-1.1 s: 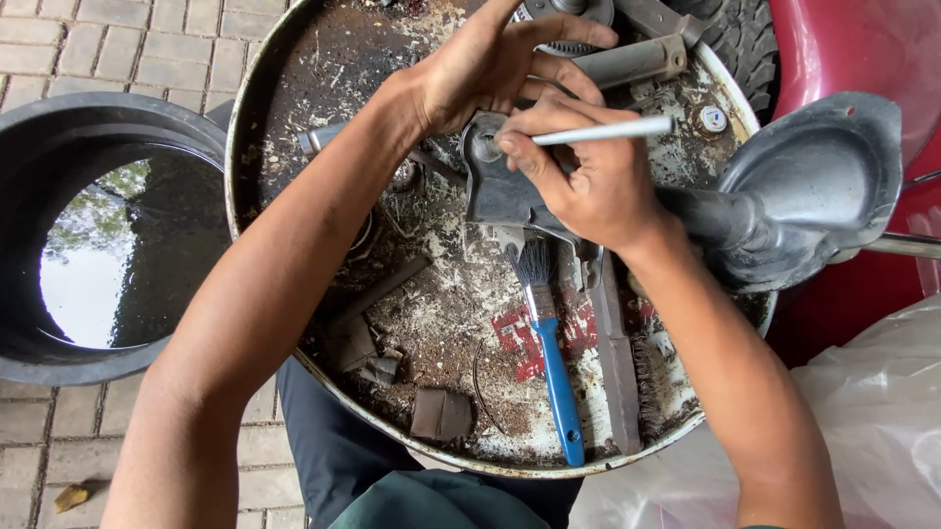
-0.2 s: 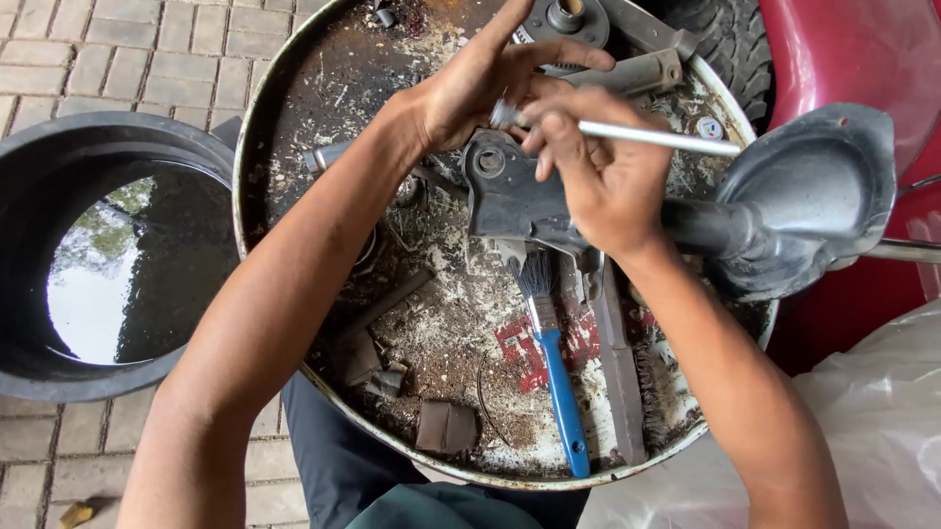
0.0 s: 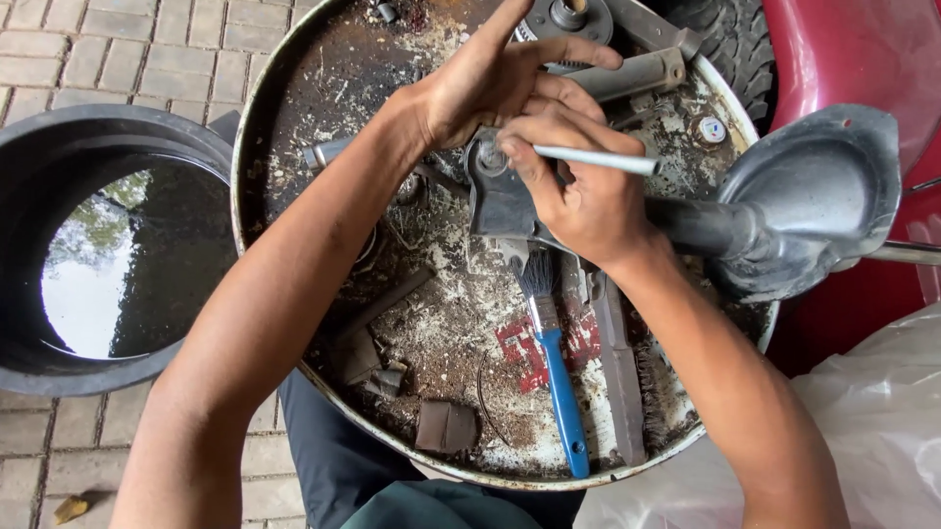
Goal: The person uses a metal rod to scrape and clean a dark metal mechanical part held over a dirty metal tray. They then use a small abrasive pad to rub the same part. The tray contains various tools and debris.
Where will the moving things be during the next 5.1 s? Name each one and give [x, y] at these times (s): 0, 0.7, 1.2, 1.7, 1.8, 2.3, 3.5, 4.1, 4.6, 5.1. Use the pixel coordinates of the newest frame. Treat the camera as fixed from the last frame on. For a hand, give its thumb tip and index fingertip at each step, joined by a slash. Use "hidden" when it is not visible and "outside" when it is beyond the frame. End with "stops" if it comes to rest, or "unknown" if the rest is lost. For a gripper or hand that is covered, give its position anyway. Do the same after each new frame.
thin silver metal rod brush: [570, 156] [630, 130] [594, 172] [677, 139] [715, 172] [638, 209] [539, 372] stops
small dirty yellowish abrasive pad: hidden hidden hidden [672, 291] [672, 291] [672, 291] [668, 281] [571, 163] [594, 170] [594, 170]
left hand: outside/[618, 68] outside/[621, 72] [555, 7]/[619, 87] [562, 7]/[618, 92] [572, 10]/[620, 94] [622, 128]/[631, 115] [639, 157]/[625, 155] [577, 58]/[586, 104] [578, 104]/[556, 115] [533, 133]/[527, 140]
right hand: [504, 142]/[506, 134] [560, 118]/[545, 114] [535, 135]/[527, 159] [630, 121]/[578, 143] [669, 155]/[617, 184] [580, 265]/[622, 275] [674, 295]/[672, 287] [565, 120]/[563, 98] [579, 182]/[582, 164] [567, 189]/[575, 138]

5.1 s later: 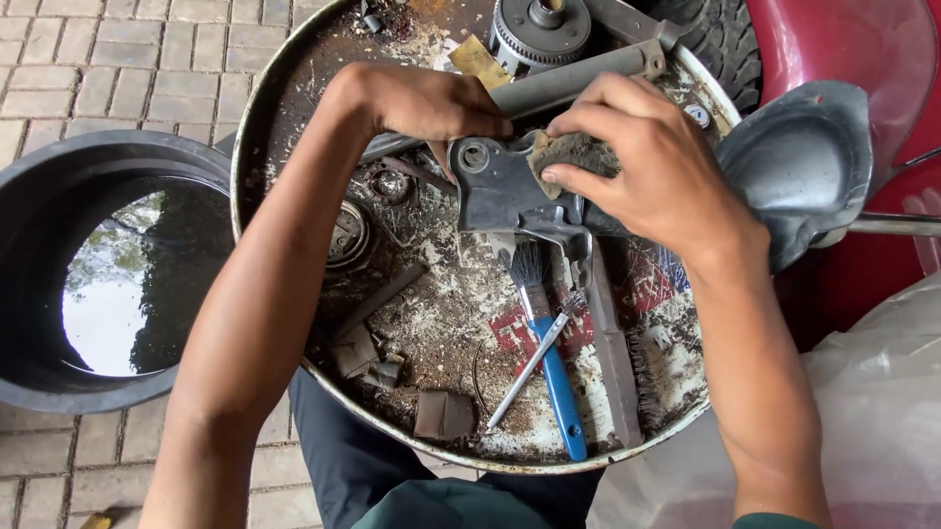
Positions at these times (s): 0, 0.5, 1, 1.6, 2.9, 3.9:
small dirty yellowish abrasive pad: [570, 160] [541, 162] [505, 161] [490, 147] [496, 209] [493, 187]
left hand: [513, 130]/[511, 138] [501, 138]/[508, 154] [489, 139]/[489, 157] [462, 139]/[480, 137] [505, 138]/[464, 162] [510, 132]/[494, 167]
right hand: [549, 182]/[553, 132] [526, 198]/[544, 159] [498, 187]/[512, 142] [472, 164]/[489, 120] [510, 231]/[512, 205] [500, 204]/[501, 166]

